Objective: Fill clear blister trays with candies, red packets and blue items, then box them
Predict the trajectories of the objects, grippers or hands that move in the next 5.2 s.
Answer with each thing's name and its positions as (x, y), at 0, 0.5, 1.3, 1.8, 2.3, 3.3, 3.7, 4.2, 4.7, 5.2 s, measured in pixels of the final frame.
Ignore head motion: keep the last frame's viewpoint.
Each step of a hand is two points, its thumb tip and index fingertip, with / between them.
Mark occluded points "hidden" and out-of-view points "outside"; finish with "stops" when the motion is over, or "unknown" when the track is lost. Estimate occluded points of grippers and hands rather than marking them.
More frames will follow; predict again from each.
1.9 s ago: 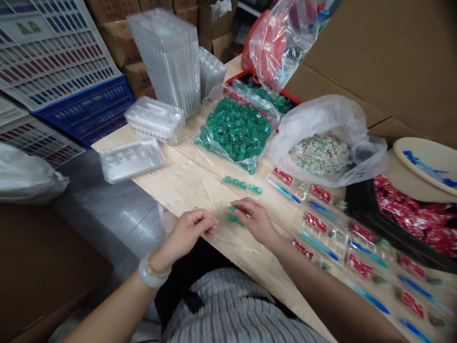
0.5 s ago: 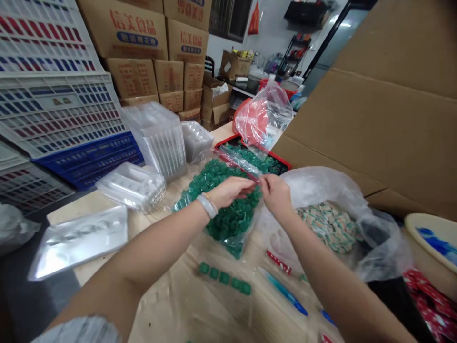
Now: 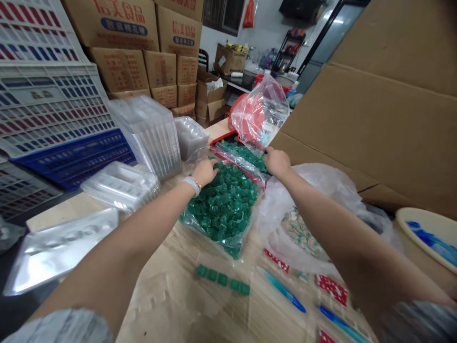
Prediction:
green wrapped candy: hidden hidden (208, 259) (164, 310) (158, 302) (142, 325) (142, 318) hidden hidden hidden
left hand: (221, 172)/(221, 166) (200, 186)/(200, 176) (200, 184)/(202, 174) (225, 195)/(232, 192) unknown
right hand: (267, 157)/(265, 152) (217, 166)/(217, 163) (202, 261)/(208, 252) (158, 321)/(161, 313) (148, 320)/(164, 297) (149, 330)/(144, 320) (149, 326)/(145, 313) outside/(115, 342) outside outside

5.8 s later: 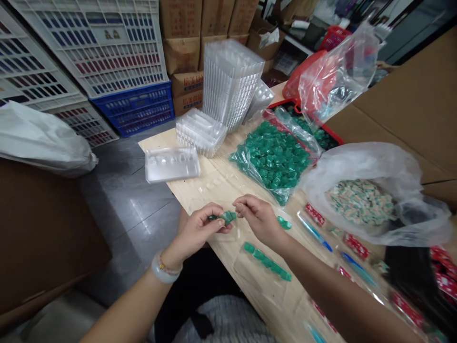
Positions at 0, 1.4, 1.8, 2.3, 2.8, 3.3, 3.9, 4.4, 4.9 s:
clear blister tray: (226, 229) (226, 229) (226, 229) (226, 229) (226, 229) (226, 229) (226, 229) (212, 222) (211, 226)
handful of green candies: (224, 218) (234, 193) (224, 194) (191, 217) (201, 217) (209, 218) (207, 219) hidden hidden
left hand: (227, 221)/(229, 222) (235, 192)/(232, 202) (225, 191)/(220, 199) (196, 219)/(199, 211) (203, 223)/(206, 202) (207, 218)/(205, 221) (203, 216)/(201, 212) (192, 219)/(200, 213) (194, 219)/(201, 217)

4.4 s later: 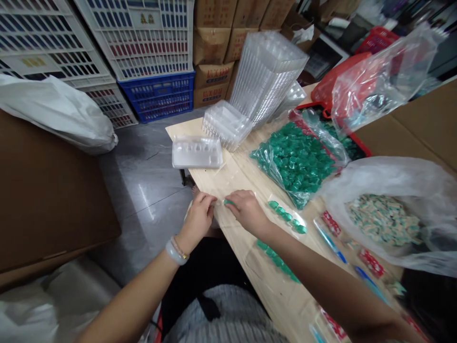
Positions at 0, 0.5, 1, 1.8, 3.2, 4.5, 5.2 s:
clear blister tray: (226, 213) (224, 217) (227, 216) (227, 216) (228, 216) (243, 225) (246, 225)
left hand: (212, 206)/(219, 202) (213, 206)/(220, 206) (213, 206)/(220, 205) (217, 207)/(221, 208) (217, 207)/(222, 207) (242, 212)/(244, 210) (244, 215)/(251, 208)
right hand: (225, 205)/(223, 201) (225, 216)/(225, 211) (236, 212)/(228, 206) (226, 213)/(228, 211) (227, 215)/(226, 210) (254, 208)/(248, 211) (259, 208)/(255, 209)

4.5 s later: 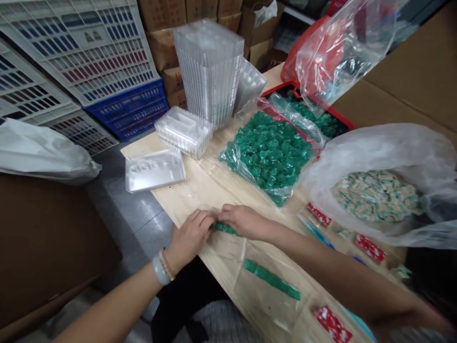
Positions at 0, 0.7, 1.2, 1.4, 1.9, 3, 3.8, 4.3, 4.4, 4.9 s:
green wrapped candy: hidden hidden hidden hidden hidden hidden (220, 193) (194, 198) (191, 200) (191, 201)
green wrapped candy: hidden hidden hidden hidden hidden hidden (190, 191) (178, 222) (177, 221) (175, 214)
left hand: (212, 229)/(214, 226) (213, 233)/(220, 223) (214, 234)/(223, 226) (215, 235)/(223, 227) (235, 219)/(234, 222) (274, 118)/(279, 112) (188, 191)/(193, 190) (186, 224)/(188, 216) (192, 233)/(197, 227) (179, 221)/(183, 215)
right hand: (224, 222)/(220, 226) (229, 221)/(226, 222) (241, 226)/(235, 225) (247, 219)/(242, 218) (320, 141)/(324, 146) (309, 115)/(302, 118) (220, 198)/(214, 193) (192, 201)/(191, 198) (190, 202)/(191, 200) (184, 207)/(190, 206)

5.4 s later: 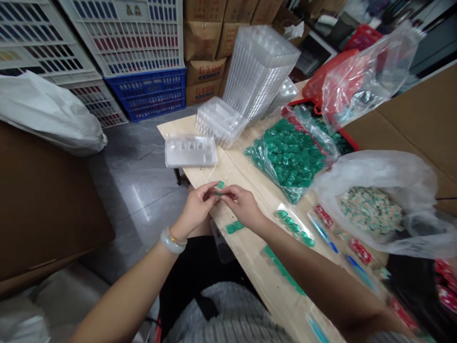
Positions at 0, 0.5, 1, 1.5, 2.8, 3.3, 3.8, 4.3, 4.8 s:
clear blister tray: (234, 235) (234, 235) (234, 235) (234, 235) (234, 235) (234, 235) (235, 235) (246, 226) (247, 225)
green wrapped candy: (217, 193) (228, 197) (234, 211) (236, 218) (245, 215) (229, 232) (219, 235) (230, 219) (230, 219)
left hand: (220, 198)/(221, 185) (230, 199)/(226, 193) (237, 219)/(232, 221) (247, 227)/(240, 219) (253, 224)/(252, 227) (240, 236)/(232, 235) (212, 236)/(212, 239) (222, 215)/(224, 215) (278, 146)/(280, 144)
right hand: (224, 197)/(220, 194) (232, 204)/(238, 200) (241, 221)/(240, 218) (245, 226)/(242, 222) (252, 228)/(253, 229) (240, 242)/(232, 234) (226, 241)/(224, 237) (232, 227)/(230, 221) (293, 143)/(289, 137)

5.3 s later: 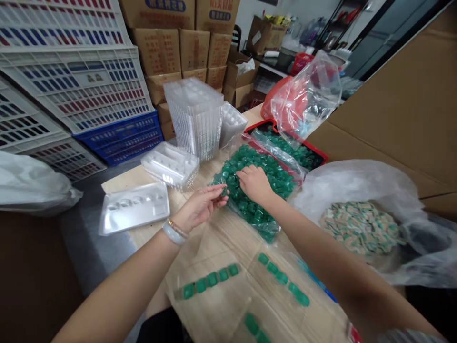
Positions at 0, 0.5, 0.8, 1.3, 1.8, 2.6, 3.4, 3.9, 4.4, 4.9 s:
handful of green candies: (224, 191) (167, 242) (170, 246) (173, 245) (173, 244) (174, 245) (178, 238) hidden hidden hidden
green wrapped candy: hidden (189, 229) (179, 231) (178, 230) (181, 230) (182, 233) (186, 224) hidden hidden hidden
green wrapped candy: hidden hidden hidden hidden hidden hidden hidden hidden (231, 182) (209, 219)
left hand: (225, 191)/(229, 187) (164, 242)/(171, 233) (167, 250)/(176, 238) (169, 250)/(177, 238) (168, 248)/(177, 237) (170, 250)/(180, 241) (177, 239)/(181, 223) (204, 211)/(210, 204) (226, 193)/(228, 191) (206, 221)/(209, 216)
right hand: (240, 179)/(236, 176) (188, 234)/(187, 226) (181, 234)/(178, 232) (181, 233)/(179, 231) (185, 235)/(185, 235) (182, 235)/(183, 235) (190, 227)/(185, 224) (234, 200)/(230, 195) (232, 184)/(230, 180) (211, 224)/(204, 220)

